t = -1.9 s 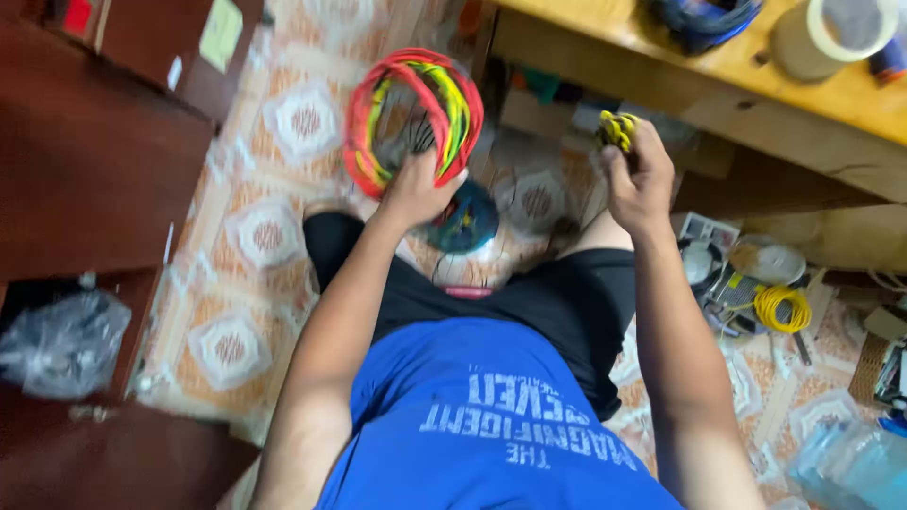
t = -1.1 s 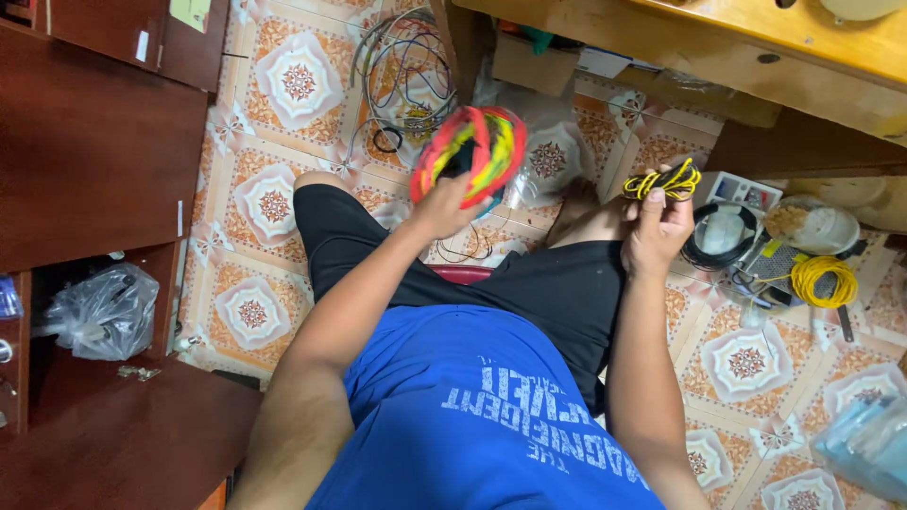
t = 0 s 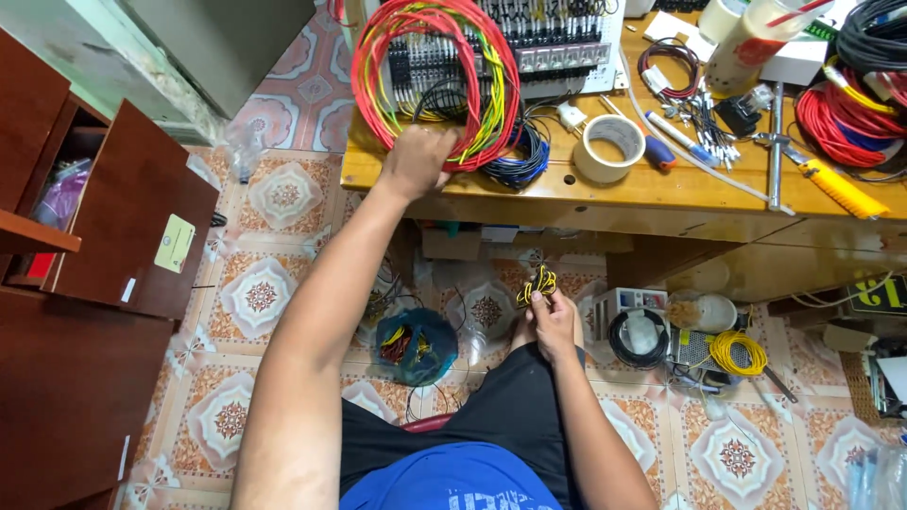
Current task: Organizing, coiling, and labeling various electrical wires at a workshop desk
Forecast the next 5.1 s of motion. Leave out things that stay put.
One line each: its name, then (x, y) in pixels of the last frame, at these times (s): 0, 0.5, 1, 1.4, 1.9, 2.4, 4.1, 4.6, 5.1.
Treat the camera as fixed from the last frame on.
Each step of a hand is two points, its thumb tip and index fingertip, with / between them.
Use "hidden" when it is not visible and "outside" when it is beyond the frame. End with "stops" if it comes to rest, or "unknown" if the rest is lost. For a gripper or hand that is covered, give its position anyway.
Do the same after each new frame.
large red and yellow wire coil bundle: (435, 82) (433, 91) (432, 188) stops
small yellow and black wire bundle: (537, 286) (534, 284) (532, 301) (515, 339) (462, 327) (477, 295) (359, 297) (374, 297) (387, 288)
left hand: (441, 177)/(453, 134) (458, 186)/(442, 124) (476, 331)/(474, 309) (492, 359)/(489, 324) (445, 334)/(440, 309) (452, 307)/(456, 290) (337, 294)/(329, 282) (351, 292)/(345, 276) (343, 296)/(332, 278)
right hand: (533, 289)/(530, 286) (527, 287)/(527, 279) (532, 306)/(532, 288) (521, 347)/(533, 318) (458, 359)/(495, 298) (471, 311)/(473, 291) (599, 299)/(594, 312) unknown

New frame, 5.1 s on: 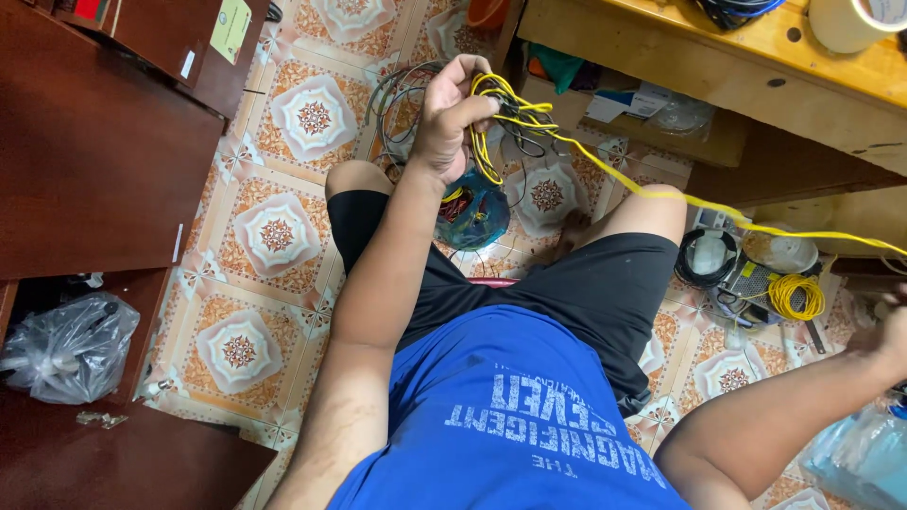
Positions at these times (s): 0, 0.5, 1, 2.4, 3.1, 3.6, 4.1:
small yellow and black wire bundle: (507, 120) (588, 165) (597, 133) (422, 51) hidden hidden hidden
black wire coil: (737, 11) (737, 11) (737, 11) (737, 11) (737, 11) outside outside
left hand: (499, 101)/(488, 75) (571, 130)/(570, 132) (458, 66)/(460, 74) (420, 62)/(407, 50) (461, 152)/(460, 151) (477, 164)/(476, 164) (483, 162)/(483, 158)
right hand: (892, 287)/(886, 272) (606, 176)/(615, 156) (691, 138)/(678, 142) (683, 209)/(657, 202) (744, 20)/outside outside outside

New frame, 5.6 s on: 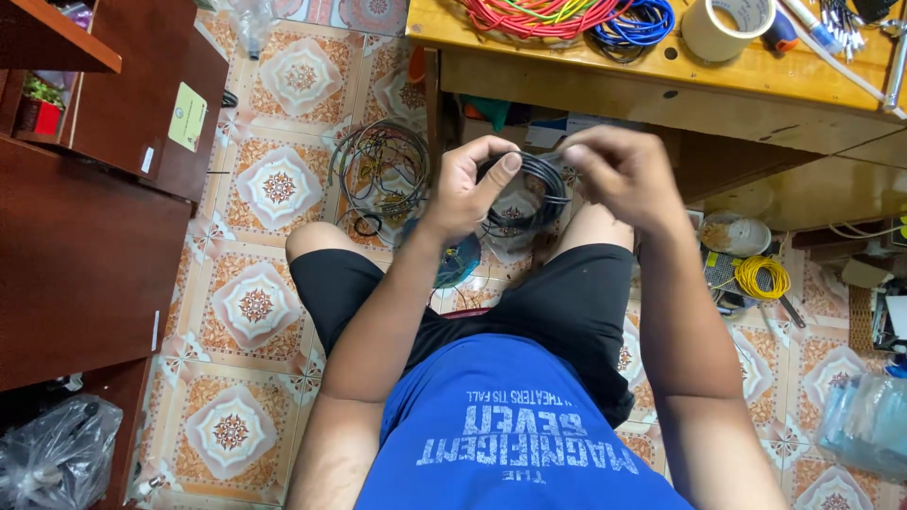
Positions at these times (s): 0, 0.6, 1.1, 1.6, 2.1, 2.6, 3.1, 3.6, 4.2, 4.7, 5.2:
black wire coil: (522, 193) (521, 183) (449, 133) (468, 129) (498, 163) (447, 160) (428, 168) (405, 164) (477, 160) (529, 185) (538, 226)
left hand: (519, 151)/(526, 150) (498, 142)/(505, 147) (395, 125)/(419, 129) (408, 142)/(432, 151) (458, 190)/(475, 176) (423, 149)/(430, 172) (402, 155)/(399, 149) (349, 144)/(349, 157) (390, 128)/(402, 130) (445, 179)/(455, 206) (486, 157)/(474, 145)
right hand: (568, 151)/(558, 146) (519, 192)/(533, 179) (581, 185)/(569, 195) (576, 196)/(577, 179) (536, 179)/(539, 162) (641, 216)/(657, 192) outside outside (617, 285)/(627, 238) (537, 184)/(523, 201) (552, 199)/(566, 159)

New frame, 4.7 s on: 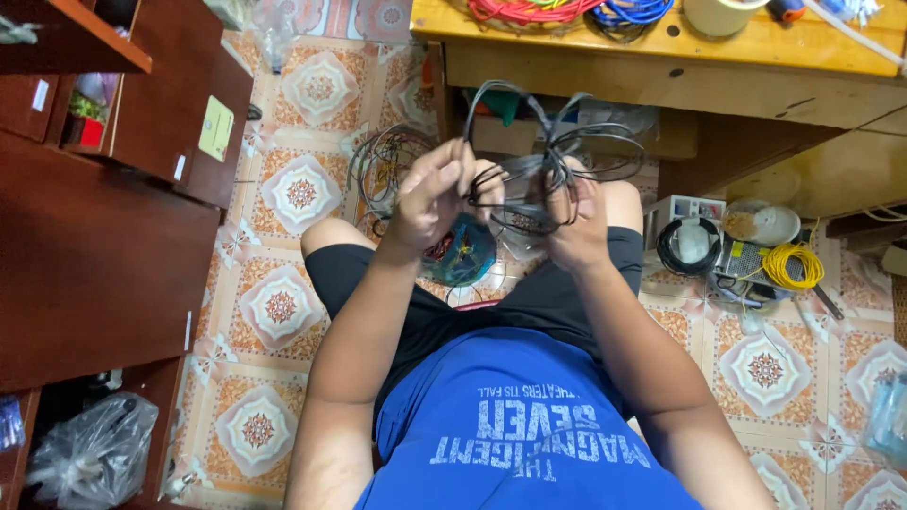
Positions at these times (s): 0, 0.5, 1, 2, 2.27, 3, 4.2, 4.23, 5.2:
black wire coil: (539, 167) (548, 205) (544, 170) (609, 267) (582, 308) (507, 298) (542, 267) (549, 270) (581, 206)
left hand: (452, 158)/(464, 186) (491, 132)/(479, 122) (526, 173)/(529, 136) (107, 316)/(101, 336) (226, 330)/(199, 332) (449, 272)/(462, 272) (285, 201)/(283, 205) (297, 197)/(296, 200) (579, 191)/(581, 171)
right hand: (547, 165)/(534, 184) (560, 177)/(573, 135) (558, 172)/(564, 172) unknown

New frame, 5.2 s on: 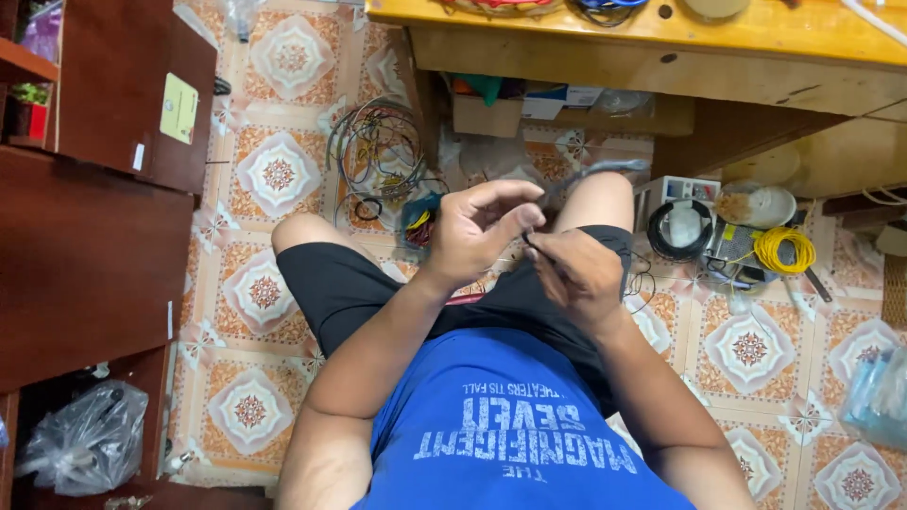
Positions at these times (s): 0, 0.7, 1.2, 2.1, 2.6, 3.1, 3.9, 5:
black wire coil: (546, 227) (544, 218) (592, 223) (578, 246) (569, 267) (566, 255) (572, 229) (656, 212)
left hand: (540, 215)/(544, 190) (521, 193)/(529, 193) (574, 231)/(564, 249) (552, 282)/(522, 298) (543, 304)/(512, 320) (513, 263)/(516, 280) (559, 191)/(562, 194) (600, 230)/(605, 229)
right hand: (531, 251)/(528, 239) (578, 235)/(571, 232) (624, 169)/(628, 165) (623, 183)/(610, 175) (625, 182)/(618, 178) (631, 169)/(622, 170) (573, 259)/(571, 252) (697, 195)/(665, 196)

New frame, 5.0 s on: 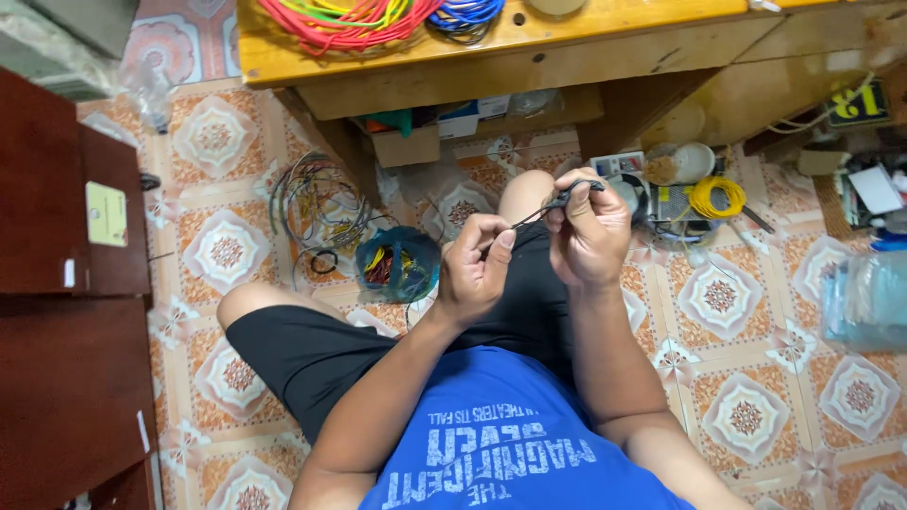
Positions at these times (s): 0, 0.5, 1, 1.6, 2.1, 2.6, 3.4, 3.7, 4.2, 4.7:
black wire coil: (553, 205) (516, 243) (537, 248) (524, 258) (514, 256) (529, 254) (480, 267) (470, 270) (459, 243) (458, 235)
yellow utility knife: outside outside outside outside outside outside outside outside (666, 161) (518, 243)
left hand: (508, 235)/(513, 233) (481, 253)/(490, 257) (499, 263)/(509, 267) (521, 261)/(526, 250) (464, 237)/(494, 247) (494, 275)/(492, 251) (450, 288)/(445, 262) (451, 285)/(443, 254) (455, 226)/(450, 192) (450, 245)/(433, 181)
right hand: (582, 181)/(558, 188) (531, 230)/(523, 218) (547, 244)/(539, 233) (525, 267)/(517, 240) (536, 254)/(529, 227) (613, 197)/(607, 173) outside outside (660, 194)/(686, 148) (540, 257)/(516, 227)

